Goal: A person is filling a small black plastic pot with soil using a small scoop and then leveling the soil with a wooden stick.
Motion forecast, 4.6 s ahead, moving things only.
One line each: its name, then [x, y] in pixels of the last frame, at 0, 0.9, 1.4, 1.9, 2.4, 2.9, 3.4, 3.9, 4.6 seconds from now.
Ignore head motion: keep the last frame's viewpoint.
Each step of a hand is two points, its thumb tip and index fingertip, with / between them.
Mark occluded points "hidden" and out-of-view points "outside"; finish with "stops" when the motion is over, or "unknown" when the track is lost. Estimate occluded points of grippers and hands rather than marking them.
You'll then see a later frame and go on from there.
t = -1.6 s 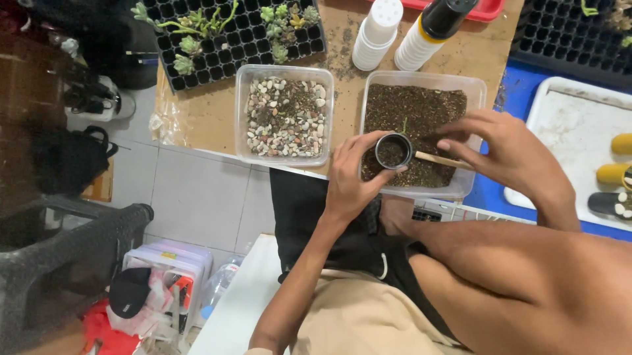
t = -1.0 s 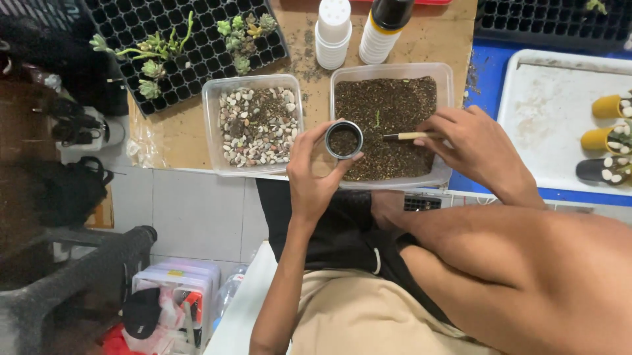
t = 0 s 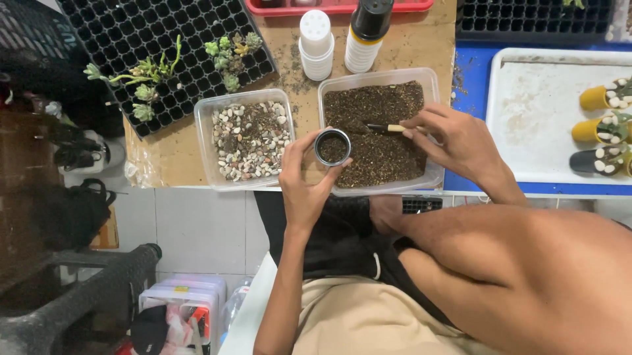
small black plastic pot: [332, 148] [366, 141] [369, 141] [374, 139] [372, 141] [370, 142] [373, 133] [370, 135] [361, 119]
small black scoop with wooden handle: [400, 128] [416, 127] [421, 120] [415, 123] [411, 131] [410, 133] [424, 116] [423, 132] [478, 100]
left hand: [351, 163]/[323, 133] [369, 158]/[361, 121] [377, 160]/[360, 123] [380, 157]/[365, 121] [378, 159]/[364, 122] [375, 158]/[363, 122] [380, 150]/[365, 115] [382, 150]/[365, 115] [374, 138]/[353, 101]
right hand: [409, 134]/[409, 129] [454, 133]/[434, 104] [430, 129]/[432, 120] [415, 125]/[418, 123] [413, 135]/[416, 132] [418, 143]/[414, 137] [430, 123]/[430, 121] [428, 137]/[422, 138] [500, 99]/[500, 89]

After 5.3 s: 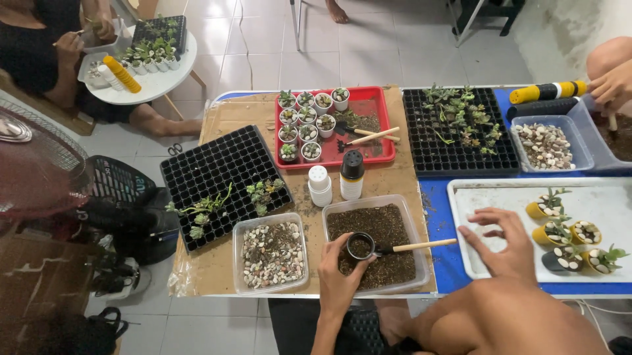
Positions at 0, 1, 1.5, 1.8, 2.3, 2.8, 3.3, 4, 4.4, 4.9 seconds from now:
small black plastic pot: [359, 247] [362, 251] [362, 252] [362, 257] [365, 256] [364, 253] [366, 251] [362, 248] [347, 248] [346, 249]
small black scoop with wooden handle: [415, 247] [415, 247] [415, 247] [415, 247] [415, 247] [415, 247] [415, 247] [407, 248] [399, 239] [387, 247]
left hand: [372, 259]/[352, 235] [375, 265]/[355, 239] [374, 265]/[354, 240] [375, 270]/[356, 244] [379, 270]/[358, 244] [377, 267]/[358, 241] [379, 263]/[358, 238] [375, 260]/[355, 236] [356, 255]/[342, 230] [361, 258]/[339, 233]
right hand: [461, 235]/[470, 224] [465, 346]/outside [447, 345]/[432, 336] outside/[422, 346] [439, 344]/[434, 348] [435, 338]/[423, 338] [438, 335]/[420, 327] [405, 257]/[405, 244] [410, 243]/[407, 235] [380, 253]/[386, 250]

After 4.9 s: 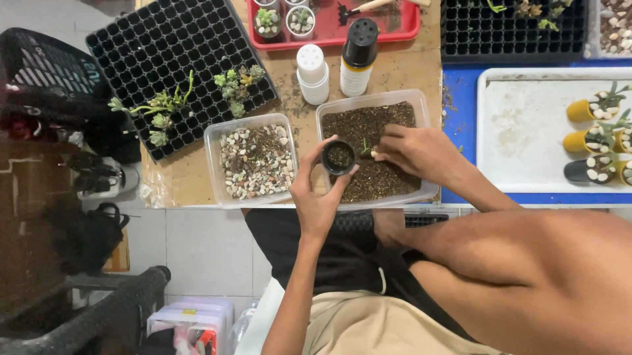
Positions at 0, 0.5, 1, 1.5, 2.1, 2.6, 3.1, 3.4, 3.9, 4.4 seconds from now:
small black plastic pot: [339, 158] [351, 149] [364, 144] [357, 144] [358, 145] [347, 146] [340, 141] stops
small black scoop with wooden handle: [390, 150] [431, 136] [404, 126] [377, 125] [401, 121] [424, 94] [424, 83] [428, 97] [394, 111] [402, 109]
left hand: [357, 169]/[331, 137] [357, 163]/[346, 130] [369, 163]/[356, 126] [369, 161]/[346, 130] [367, 163]/[346, 132] [362, 161]/[336, 134] [358, 153]/[327, 132] stops
right hand: [380, 156]/[387, 152] [437, 140]/[441, 137] [405, 130]/[412, 119] [392, 120]/[392, 96] [393, 125]/[398, 122] [420, 102]/[426, 94] [421, 87]/[434, 85] [429, 101]/[427, 95] [370, 129]/[372, 125] [397, 129]/[402, 123]

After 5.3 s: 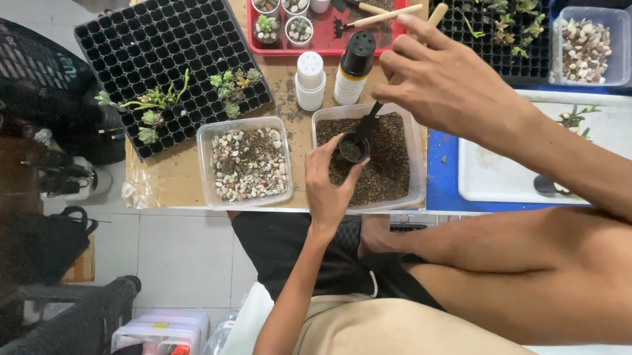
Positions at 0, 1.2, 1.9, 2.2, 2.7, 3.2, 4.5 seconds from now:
small black scoop with wooden handle: [389, 87] [397, 135] [399, 121] [408, 111] [408, 122] [425, 89] [423, 87]
right hand: [402, 87]/[388, 85] [392, 159]/[393, 155] [391, 124]/[389, 119] [406, 114]/[407, 115] [408, 138]/[399, 137] [425, 95]/[418, 95] [429, 90]/[420, 98]

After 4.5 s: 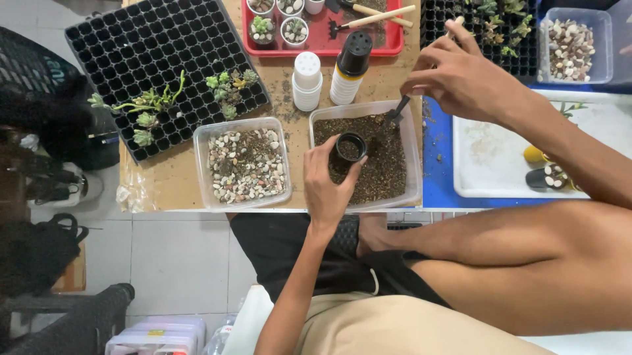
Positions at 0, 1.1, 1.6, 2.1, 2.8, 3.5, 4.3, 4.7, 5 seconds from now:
small black scoop with wooden handle: [415, 85] [390, 123] [409, 69] [395, 110] [409, 90] [393, 119] [405, 86] [398, 83] [390, 124]
right hand: [421, 87]/[412, 95] [392, 136]/[392, 136] [414, 81]/[398, 84] [405, 112]/[387, 118] [417, 100]/[405, 103] [400, 127]/[385, 128] [418, 91]/[396, 92] [411, 80]/[391, 83] [393, 138]/[381, 137]

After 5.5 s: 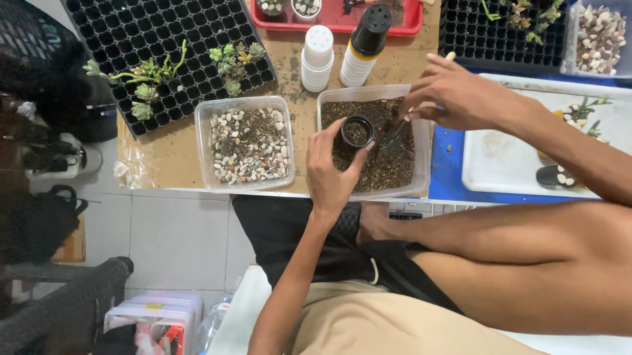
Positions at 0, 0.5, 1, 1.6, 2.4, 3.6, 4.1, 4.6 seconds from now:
small black scoop with wooden handle: [414, 109] [422, 66] [401, 129] [435, 79] [407, 135] [405, 121] [421, 90] [424, 69]
left hand: [369, 148]/[344, 121] [369, 151]/[347, 122] [372, 149]/[347, 121] [370, 150]/[348, 122] [370, 152]/[345, 121] [350, 150]/[346, 115] [344, 155]/[338, 117] [347, 155]/[340, 116]
right hand: [419, 120]/[404, 119] [430, 70]/[421, 67] [396, 139]/[391, 137] [442, 89]/[429, 84] [400, 148]/[399, 150] [409, 128]/[395, 133] [423, 102]/[411, 100] [416, 77]/[414, 68]

